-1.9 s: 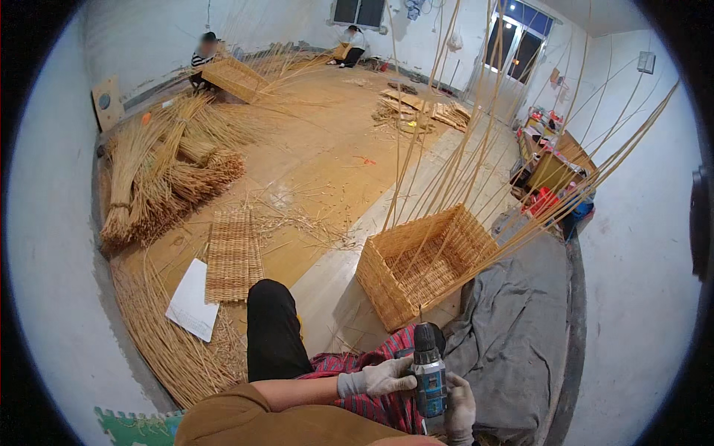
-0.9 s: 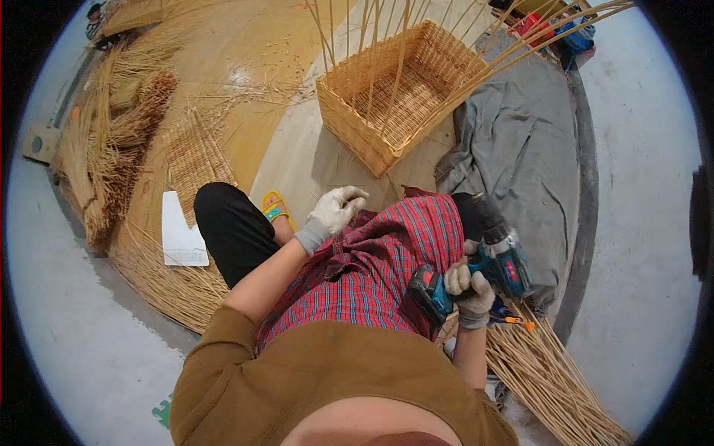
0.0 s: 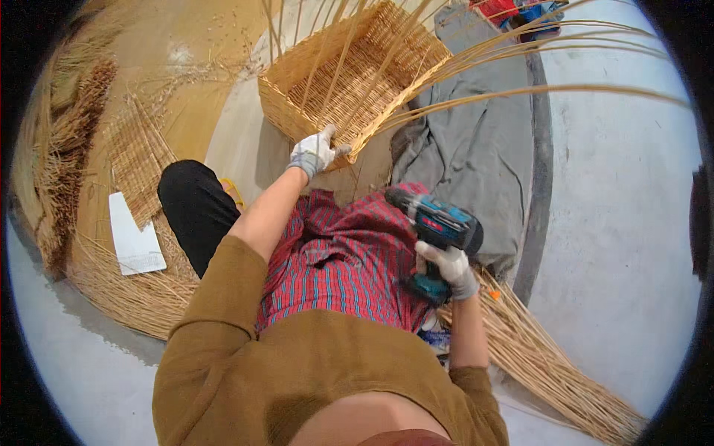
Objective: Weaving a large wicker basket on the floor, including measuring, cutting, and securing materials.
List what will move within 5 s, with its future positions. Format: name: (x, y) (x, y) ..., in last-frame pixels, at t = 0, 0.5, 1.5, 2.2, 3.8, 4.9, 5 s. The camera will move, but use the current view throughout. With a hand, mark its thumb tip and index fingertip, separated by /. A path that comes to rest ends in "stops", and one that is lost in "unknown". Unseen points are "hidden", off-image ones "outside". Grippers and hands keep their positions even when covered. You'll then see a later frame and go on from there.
blue cordless drill: (442, 229) (415, 218) (419, 216) (408, 207) (474, 229) (458, 254) (459, 253)
unfinished rectangular wicker basket: (351, 84) (323, 121) (320, 128) (318, 129) (332, 121) (290, 107) (288, 110)
left hand: (352, 149)/(333, 134) (348, 176)/(331, 167) (351, 180)/(338, 173) (351, 182)/(341, 173) (347, 179)/(335, 166) (244, 156)/(231, 163) (247, 164)/(233, 173)
right hand: (421, 244)/(416, 236) (397, 238)/(397, 221) (407, 237)/(411, 235) (402, 229)/(394, 212) (457, 263)/(455, 257) (454, 261)/(437, 244) (453, 260)/(436, 243)

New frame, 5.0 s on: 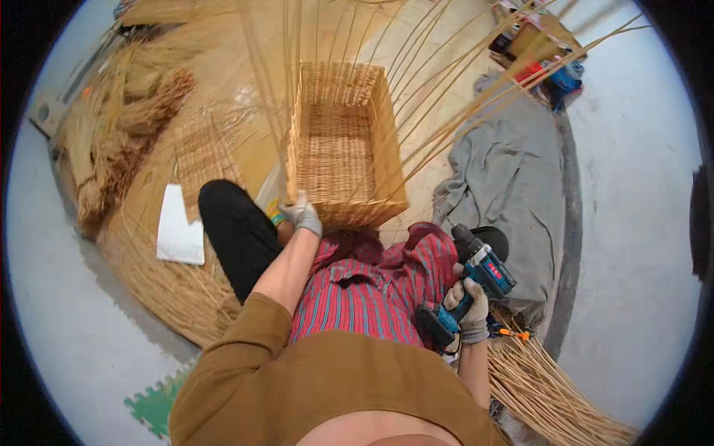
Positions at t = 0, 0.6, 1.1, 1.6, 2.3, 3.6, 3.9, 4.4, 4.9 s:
blue cordless drill: (477, 274) (463, 253) (449, 232) (453, 230) (442, 231) (503, 249) (498, 300) (504, 269) (499, 255)
unfinished rectangular wicker basket: (343, 145) (375, 149) (387, 171) (386, 170) (390, 170) (381, 157) (383, 139) (397, 96) (400, 98)
left hand: (300, 190)/(286, 196) (387, 202)/(373, 207) (388, 205)/(376, 205) (401, 214)/(371, 205) (402, 220)/(373, 210) (391, 215)/(373, 217) (410, 201)/(410, 204) (375, 169)/(372, 168) (330, 112)/(323, 112)
right hand: (472, 279)/(457, 266) (444, 271)/(445, 251) (437, 251)/(434, 233) (443, 253)/(443, 241) (436, 250)/(431, 238) (487, 275)/(483, 258) (481, 324)/(479, 302) (505, 271)/(489, 258) (494, 257)/(479, 248)

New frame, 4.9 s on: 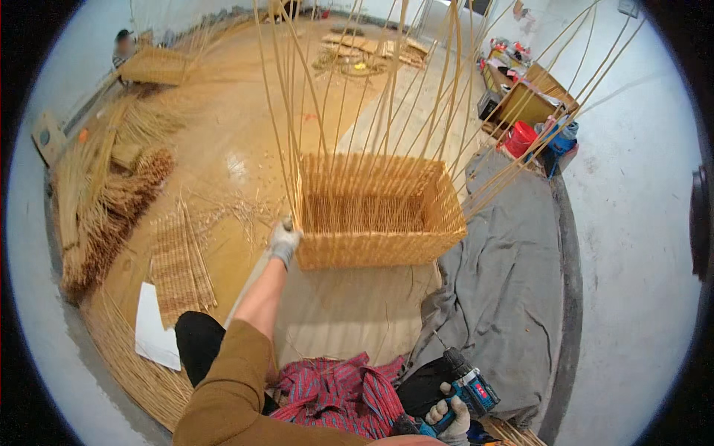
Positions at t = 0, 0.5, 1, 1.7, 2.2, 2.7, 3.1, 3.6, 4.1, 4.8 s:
blue cordless drill: (466, 392) (466, 392) (444, 404) (386, 387) (377, 383) (376, 383) (375, 380) (395, 377) (445, 427) (385, 440)
unfinished rectangular wicker basket: (374, 212) (366, 260) (358, 277) (354, 295) (351, 294) (349, 297) (353, 297) (353, 288) (391, 268) (390, 271)
left hand: (299, 231)/(293, 229) (332, 332)/(313, 330) (339, 339)/(328, 329) (349, 345)/(338, 339) (347, 345)/(341, 337) (351, 351)/(338, 338) (352, 354)/(338, 338) (342, 342)/(337, 333) (391, 344)/(390, 338) (343, 299)/(334, 295)
right hand: (460, 397)/(447, 385) (460, 398)/(446, 387) (430, 414)/(425, 413) (375, 404)/(374, 385) (375, 402)/(368, 380) (374, 402)/(371, 384) (373, 401)/(367, 381) (387, 400)/(378, 377) outside/(427, 430) outside/(368, 445)

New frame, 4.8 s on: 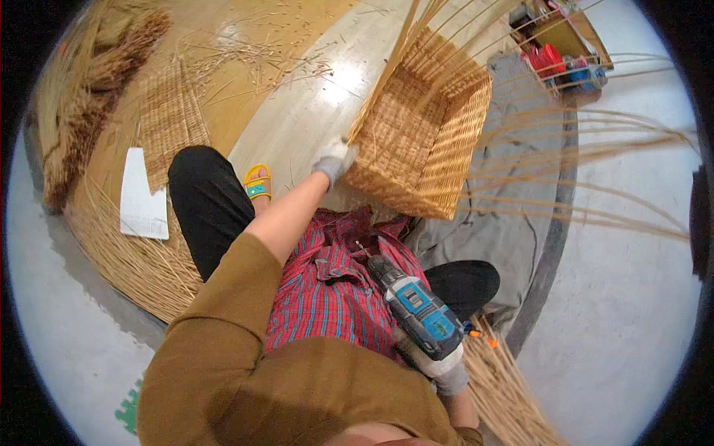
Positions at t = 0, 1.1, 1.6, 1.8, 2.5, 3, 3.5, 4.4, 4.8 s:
blue cordless drill: (418, 312) (407, 283) (405, 283) (408, 284) (402, 282) (403, 284) (397, 277) (407, 338) (426, 331)
unfinished rectangular wicker basket: (415, 125) (395, 160) (397, 159) (398, 161) (398, 167) (405, 171) (406, 169) (387, 133) (376, 85)
left hand: (359, 146)/(347, 143) (366, 229)/(343, 203) (368, 231)/(346, 205) (368, 232)/(344, 205) (367, 234)/(345, 208) (365, 237)/(348, 212) (370, 239)/(349, 211) (345, 199)/(363, 193) (352, 172)/(372, 176)
right hand: (400, 338)/(400, 319) (390, 304)/(390, 279) (392, 304)/(388, 278) (394, 306)/(392, 281) (393, 303)/(388, 279) (392, 307)/(387, 283) (387, 300)/(379, 274) (391, 364)/(395, 345) (418, 343)/(451, 327)

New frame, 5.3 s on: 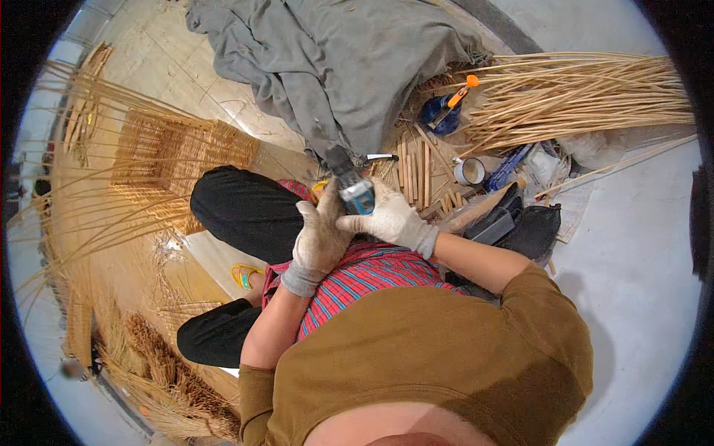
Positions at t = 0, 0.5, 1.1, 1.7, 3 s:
blue cordless drill: (353, 190) (443, 176) (471, 144) (466, 146) hidden
left hand: (316, 205)/(344, 181) (338, 200)/(363, 184) (347, 197)/(369, 184) (354, 205)/(373, 190) (288, 294)/(274, 260)
right hand: (345, 223)/(364, 183) (448, 156)/(451, 160) (479, 125)/(483, 137) (474, 126)/(483, 140) (145, 361)/(108, 353)

